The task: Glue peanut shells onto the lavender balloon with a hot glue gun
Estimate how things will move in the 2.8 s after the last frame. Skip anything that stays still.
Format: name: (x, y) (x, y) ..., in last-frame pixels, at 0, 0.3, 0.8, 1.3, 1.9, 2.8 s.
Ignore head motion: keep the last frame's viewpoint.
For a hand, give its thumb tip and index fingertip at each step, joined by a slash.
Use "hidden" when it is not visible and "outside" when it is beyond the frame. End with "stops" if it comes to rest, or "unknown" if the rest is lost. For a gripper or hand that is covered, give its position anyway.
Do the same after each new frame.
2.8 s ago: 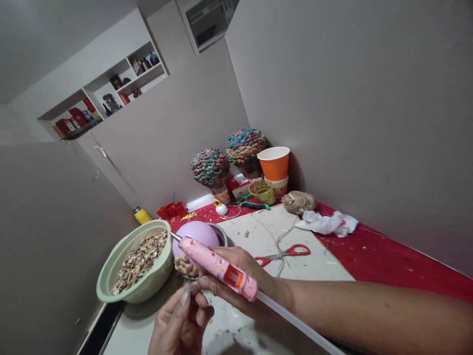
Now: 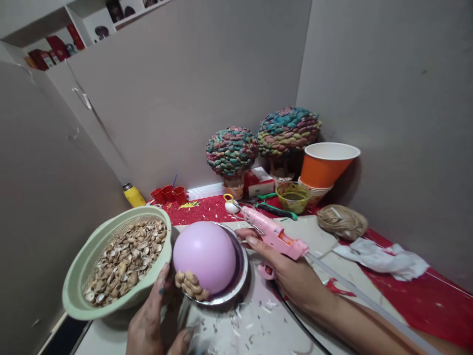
pink hot glue gun: (273, 235) (275, 237) (268, 244) (266, 240) (267, 233) (264, 231)
left hand: (184, 319)/(160, 285) (191, 320)/(171, 278) (202, 296)/(174, 259) (201, 293)/(174, 259) (197, 280)/(179, 257) (206, 270)/(188, 229)
right hand: (248, 235)/(238, 233) (246, 239)/(235, 231) (242, 249)/(230, 232) (241, 246)/(230, 232) (245, 239)/(233, 226) (245, 236)/(233, 227)

